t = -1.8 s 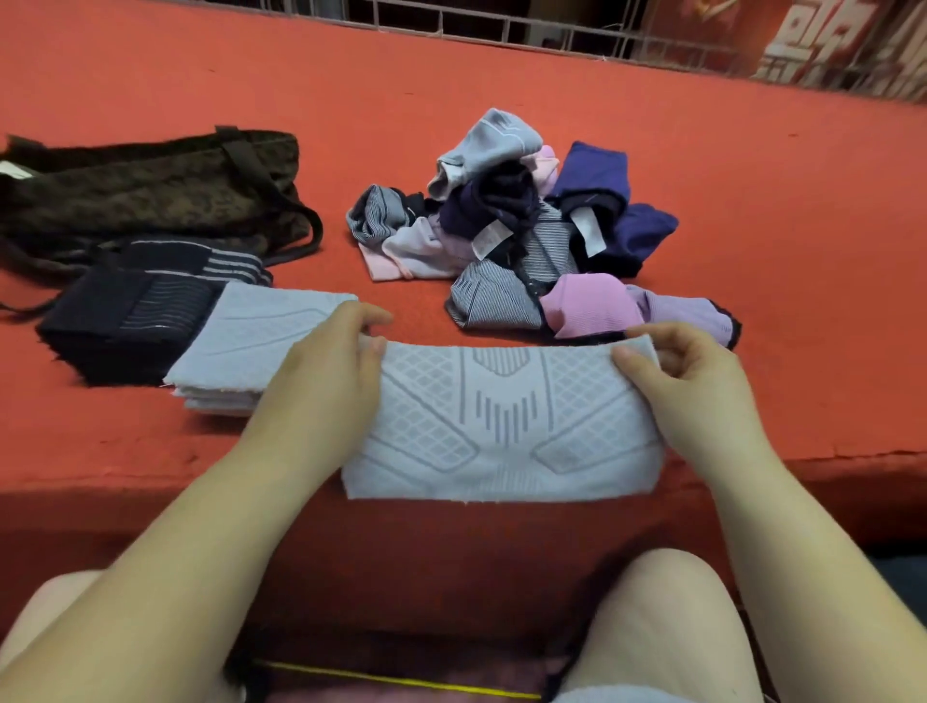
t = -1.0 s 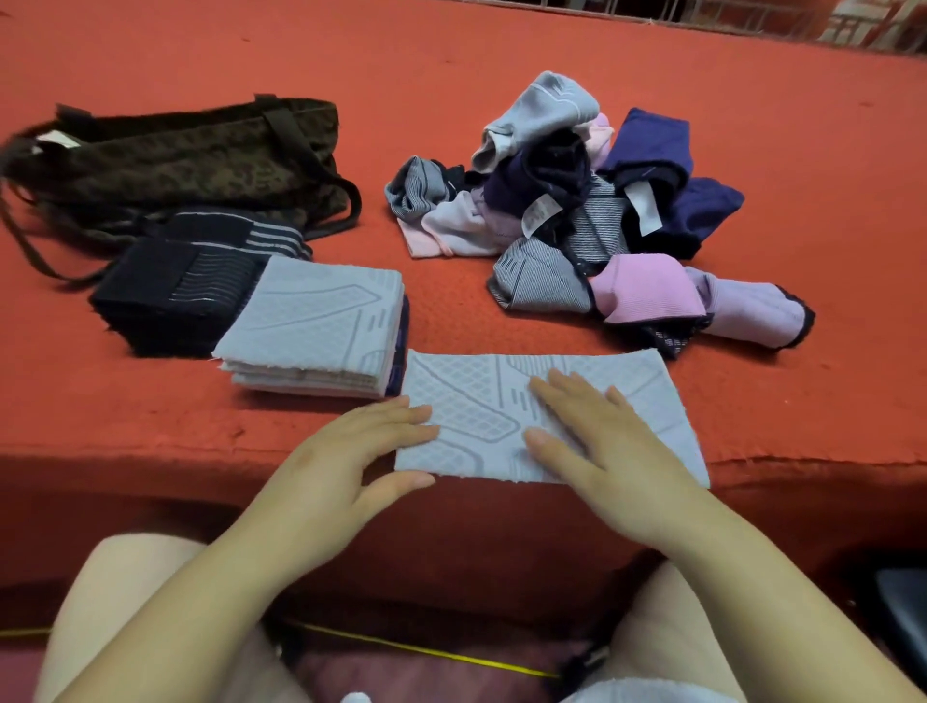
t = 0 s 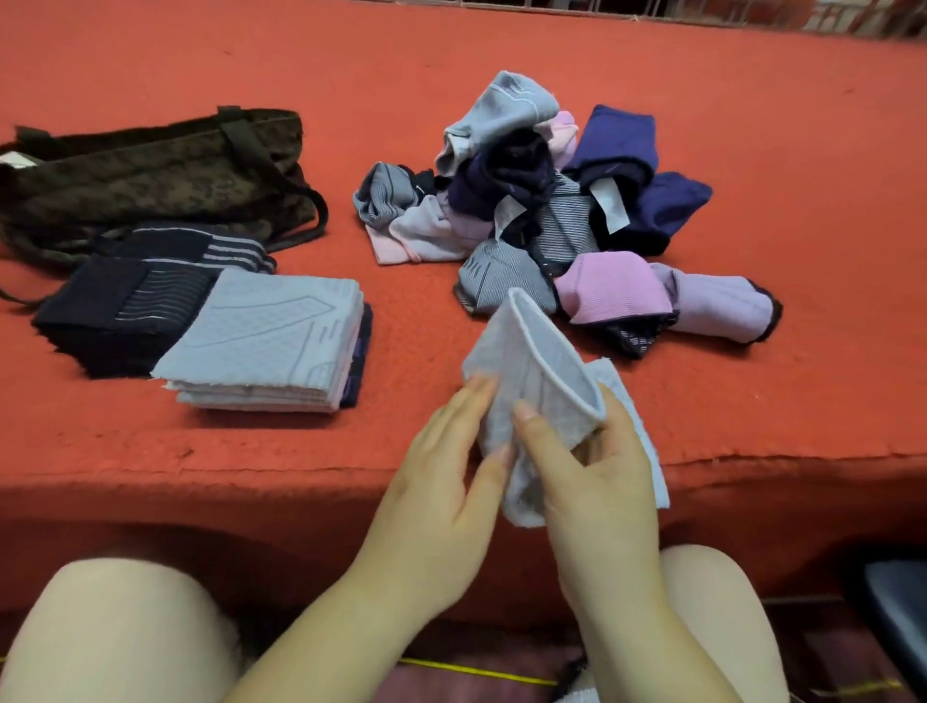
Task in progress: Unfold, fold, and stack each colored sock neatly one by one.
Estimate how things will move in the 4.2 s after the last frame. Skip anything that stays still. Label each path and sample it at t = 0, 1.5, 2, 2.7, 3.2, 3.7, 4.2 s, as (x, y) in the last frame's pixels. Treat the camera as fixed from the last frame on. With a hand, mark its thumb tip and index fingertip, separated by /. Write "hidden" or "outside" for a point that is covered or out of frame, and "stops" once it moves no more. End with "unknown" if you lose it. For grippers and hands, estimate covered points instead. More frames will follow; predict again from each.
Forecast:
light gray patterned sock: (539, 399) (380, 371) (275, 317) (267, 310) (293, 319) (323, 278) (315, 252)
stack of folded light-colored socks: (267, 345) (267, 345) (267, 345) (267, 345) (277, 389) (322, 336) (322, 312)
left hand: (511, 444)/(506, 372) (319, 347)/(392, 315) (220, 328)/(251, 300) (254, 344)/(258, 318) (250, 448)/(263, 336) (286, 385)/(299, 287) (318, 326)/(316, 235)
right hand: (515, 408)/(537, 369) (398, 371)/(425, 335) (291, 310)/(371, 186) (231, 351)/(285, 294) (314, 417)/(291, 310) (345, 359)/(327, 270) (333, 348)/(343, 259)

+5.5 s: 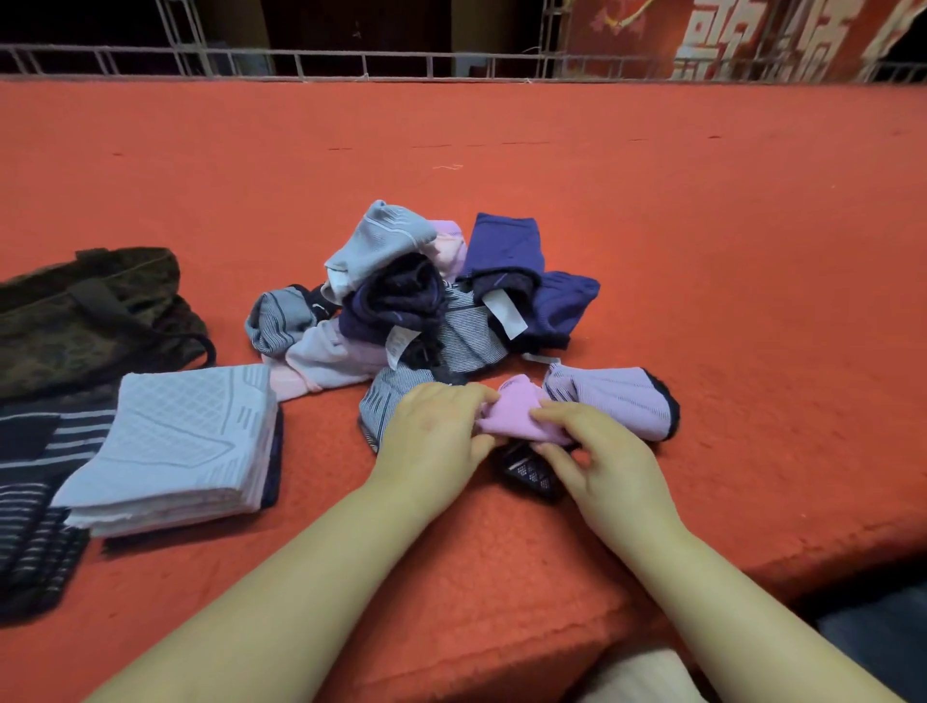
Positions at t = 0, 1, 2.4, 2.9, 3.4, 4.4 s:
black and pink patterned sock: (523, 420) (285, 600) (314, 545) (323, 482) (362, 588) (376, 603)
left hand: (497, 449)/(491, 409) (265, 558)/(283, 581) (125, 511)/(199, 486) outside/(23, 466) (165, 512)/(220, 510) (190, 634)/(211, 572)
right hand: (535, 447)/(529, 415) (302, 624)/(345, 538) unknown

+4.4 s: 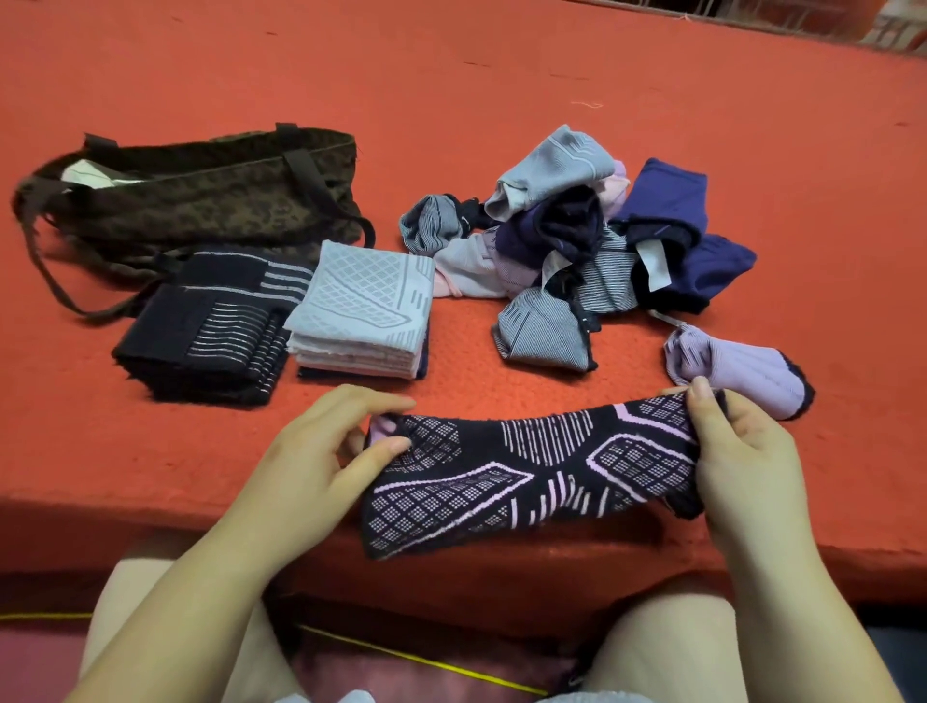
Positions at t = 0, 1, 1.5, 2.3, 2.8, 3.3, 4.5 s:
black and pink patterned sock: (536, 467) (512, 464) (505, 465) (514, 461) (494, 485) (555, 491) (415, 365)
left hand: (405, 443)/(419, 405) (376, 386)/(376, 359) (446, 480)/(435, 394) (396, 490)/(397, 489) (425, 445)/(426, 425) (530, 448)/(523, 421) (357, 319)/(356, 290)
right hand: (694, 375)/(667, 417) (622, 415)/(658, 370) (543, 460)/(576, 402) (392, 517)/(402, 473) (484, 492)/(465, 462) (596, 495)/(630, 434) (462, 372)/(485, 334)

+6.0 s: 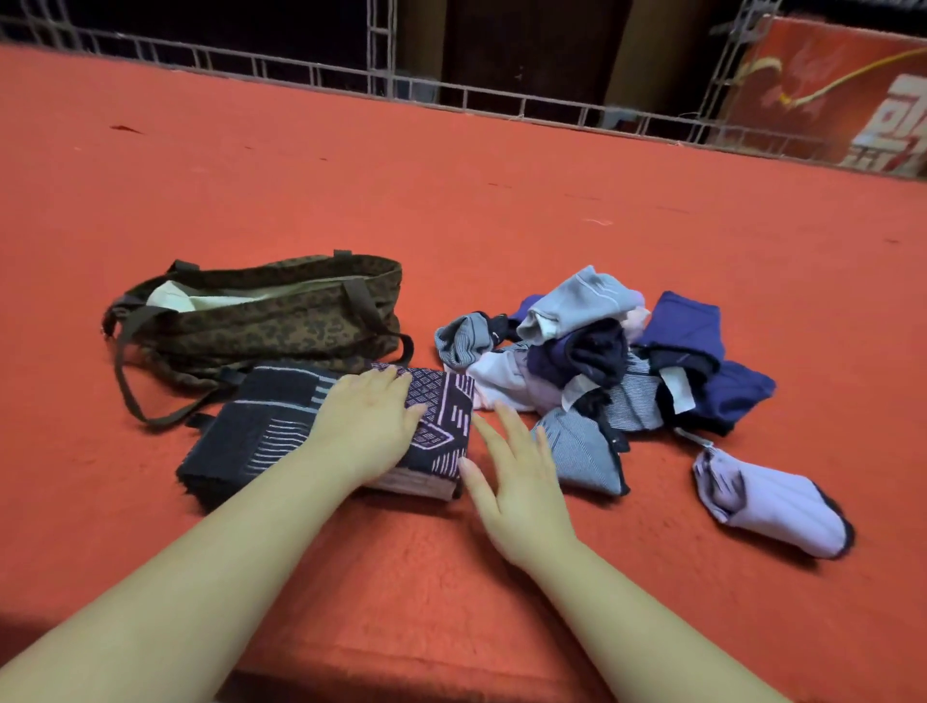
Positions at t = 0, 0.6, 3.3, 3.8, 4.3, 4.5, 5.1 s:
black and pink patterned sock: (429, 416) (409, 414) stops
black and gray patterned sock: (582, 451) (585, 452) (559, 603) (563, 600) (568, 598) (577, 619) (580, 646)
left hand: (427, 394)/(404, 375) (582, 491)/(586, 440) unknown
right hand: (460, 461)/(469, 416) (612, 478)/(606, 477) (668, 543)/(656, 556) unknown

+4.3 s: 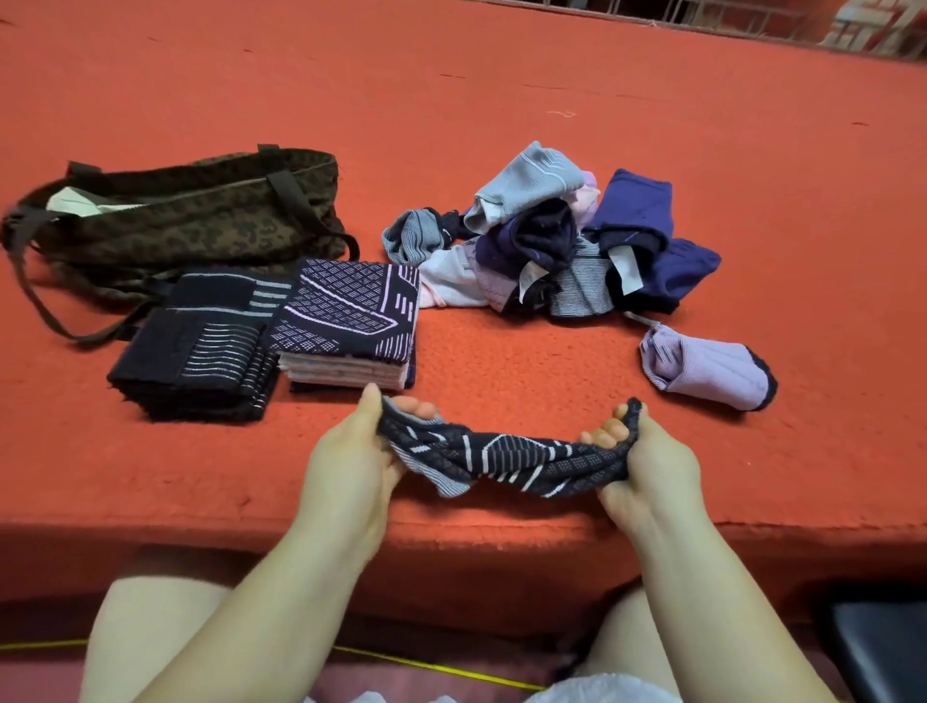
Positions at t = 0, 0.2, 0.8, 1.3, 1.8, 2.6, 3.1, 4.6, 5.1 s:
black and gray patterned sock: (507, 458) (519, 478) (519, 496) (486, 473) (486, 495) (498, 475) (513, 488) (494, 458) (532, 478)
left hand: (374, 379)/(413, 395) (459, 426)/(469, 401) (479, 495)/(478, 462) (468, 462)/(463, 434) (370, 395)/(396, 384) (526, 449)/(525, 411) (443, 476)/(414, 468) (410, 428)/(419, 429) (406, 432)/(403, 422)
right hand: (628, 406)/(619, 411) (629, 397)/(604, 422) (605, 399)/(610, 419) (489, 466)/(515, 449) (505, 450)/(520, 464) (528, 420)/(521, 422) (582, 420)/(598, 435) (524, 455)/(528, 444) (587, 414)/(589, 424)

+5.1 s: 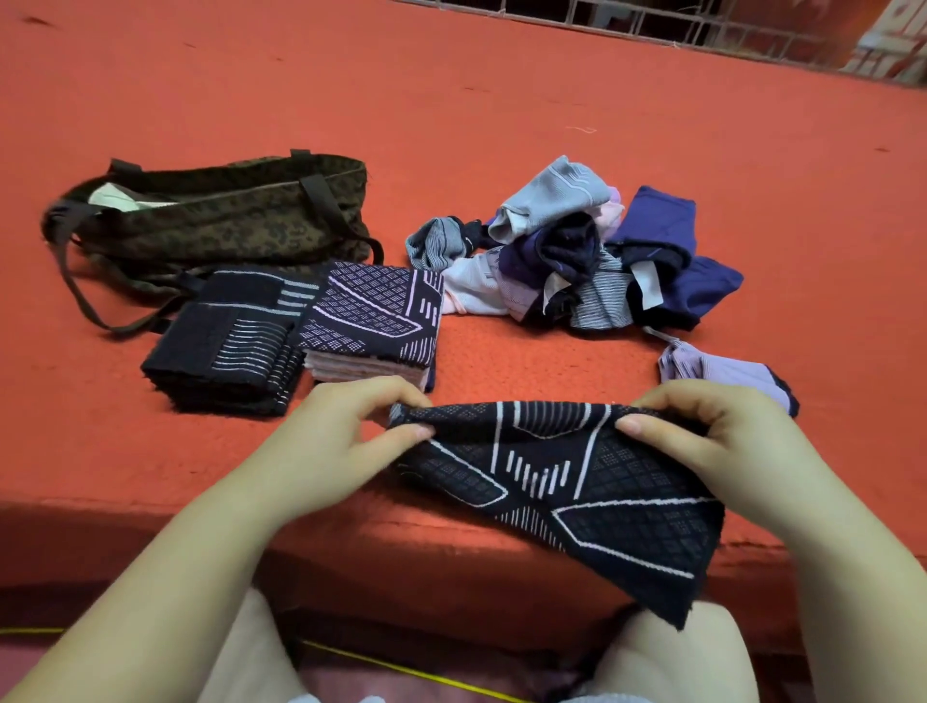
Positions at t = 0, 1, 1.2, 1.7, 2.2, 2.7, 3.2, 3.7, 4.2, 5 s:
black and gray patterned sock: (558, 486) (545, 464) (551, 482) (544, 477) (537, 478) (547, 479) (558, 478) (595, 493) (575, 497) (396, 274)
left hand: (435, 433)/(431, 424) (401, 386)/(408, 381) (403, 403)/(409, 380) (501, 461)/(516, 433) (472, 529)/(477, 453) (459, 478)/(459, 464) (518, 435)/(512, 419) (573, 439)/(568, 423) (602, 449)/(599, 451) (349, 248)/(350, 239)
right hand: (614, 424)/(617, 434) (648, 414)/(653, 406) (644, 428)/(650, 412) (525, 453)/(531, 403) (554, 471)/(579, 410) (438, 488)/(447, 453) (533, 462)/(549, 436) (625, 482)/(653, 437) (609, 472)/(623, 451) (435, 271)/(440, 274)

